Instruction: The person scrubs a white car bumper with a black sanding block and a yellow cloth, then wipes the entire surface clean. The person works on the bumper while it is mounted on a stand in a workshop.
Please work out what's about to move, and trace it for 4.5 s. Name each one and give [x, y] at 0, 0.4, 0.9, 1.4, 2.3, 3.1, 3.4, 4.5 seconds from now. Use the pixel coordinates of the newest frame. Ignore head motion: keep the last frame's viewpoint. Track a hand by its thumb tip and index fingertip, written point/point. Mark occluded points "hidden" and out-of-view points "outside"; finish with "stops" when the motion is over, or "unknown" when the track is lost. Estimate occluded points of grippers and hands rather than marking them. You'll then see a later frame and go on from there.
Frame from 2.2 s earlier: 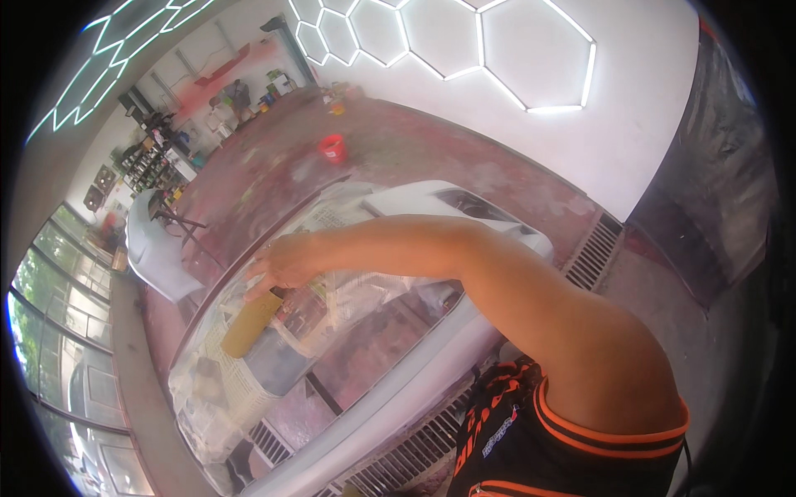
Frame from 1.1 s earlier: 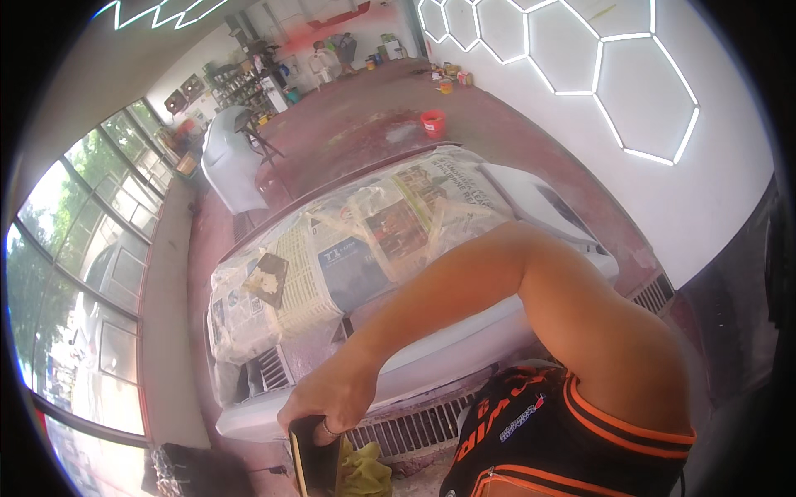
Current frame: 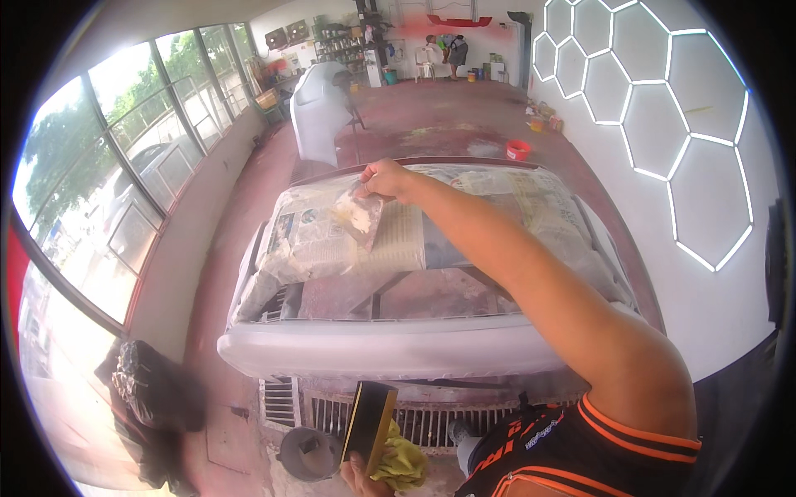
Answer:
black and yellow sanding block: [369, 425] [445, 417] [584, 387] [663, 301] [624, 231] [559, 165] [530, 151] [454, 101]
putty-smeared metal spreader: [358, 217] [500, 133] [697, 387] [702, 396] [670, 242] [573, 165] [548, 130] [453, 97]
yellow cloth: [400, 460] [454, 457] [606, 425] [683, 335] [657, 240] [578, 167] [546, 145] [452, 94]
left hand: [360, 458]/[348, 450] [415, 428]/[419, 420] [606, 378]/[603, 385] [679, 299]/[680, 313] [644, 219]/[644, 227] [567, 157]/[564, 159] [534, 134]/[535, 141] [446, 91]/[450, 94]
right hand: [355, 194]/[361, 181] [540, 114]/[529, 100] [710, 389]/[710, 383] [714, 396]/[713, 393] [682, 234]/[679, 232] [583, 148]/[579, 149] [559, 118]/[553, 118] [458, 88]/[458, 90]

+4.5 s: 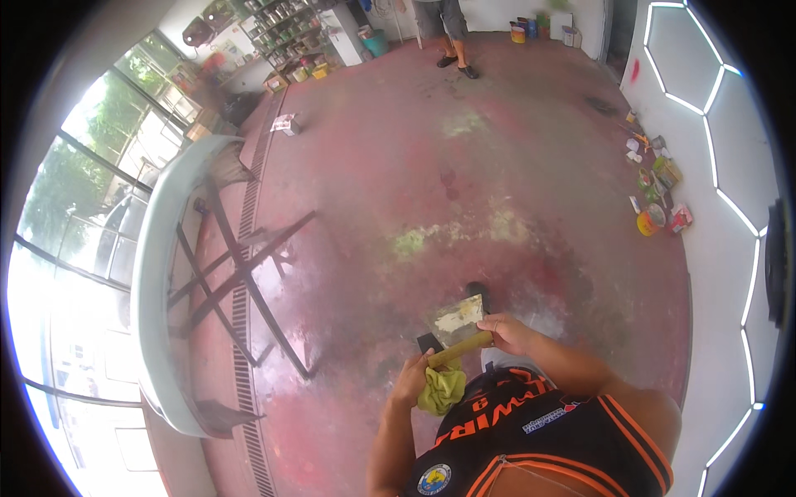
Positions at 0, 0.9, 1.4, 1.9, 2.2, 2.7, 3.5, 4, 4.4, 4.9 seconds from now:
black and yellow sanding block: [455, 349] [345, 101] [338, 68] [373, 47] [382, 30] [370, 6] [341, 1] [341, 1] hidden hidden
putty-smeared metal spreader: [459, 318] [344, 82] [337, 51] [379, 41] [389, 25] [375, 3] hidden hidden hidden hidden
yellow cloth: [442, 388] [331, 112] [327, 72] [318, 105] [320, 89] [329, 67] [340, 56] [347, 17] [350, 14] [338, 34]
left hand: [428, 350]/[441, 364] [327, 98]/[337, 103] [321, 63]/[330, 67] [313, 100]/[320, 102] [320, 82]/[321, 89] [328, 61]/[329, 67] [334, 54]/[337, 58] [340, 16]/[343, 20] [343, 17]/[345, 18] [374, 49]/[375, 53]
right hand: [477, 323]/[476, 328] [352, 81]/[358, 84] [344, 50]/[345, 51] [379, 44]/[380, 43] [387, 28]/[389, 27] [376, 6]/[379, 3] outside [361, 11]/[361, 13] [354, 8]/[347, 16] [340, 33]/[334, 35]

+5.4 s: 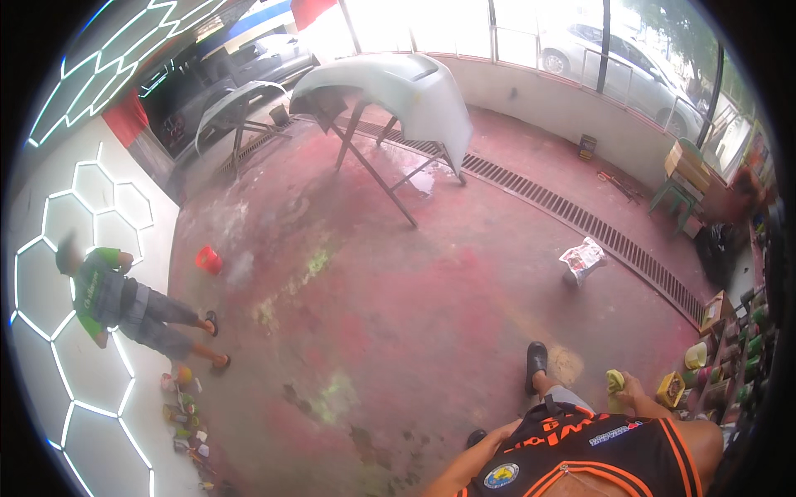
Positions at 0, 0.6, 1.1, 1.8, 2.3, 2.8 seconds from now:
yellow cloth: [616, 388] [590, 258] [602, 223] [565, 142] [498, 77] [447, 64]
left hand: [482, 465]/[481, 464] [444, 262]/[442, 265] [470, 227]/[467, 231] [497, 121]/[495, 125] [465, 95]/[464, 100] [447, 60]/[443, 68]
right hand: [612, 394]/[617, 379] [589, 262]/[590, 252] [601, 223]/[602, 221] [564, 142]/[566, 141] [500, 76]/[496, 76] [451, 63]/[447, 65]

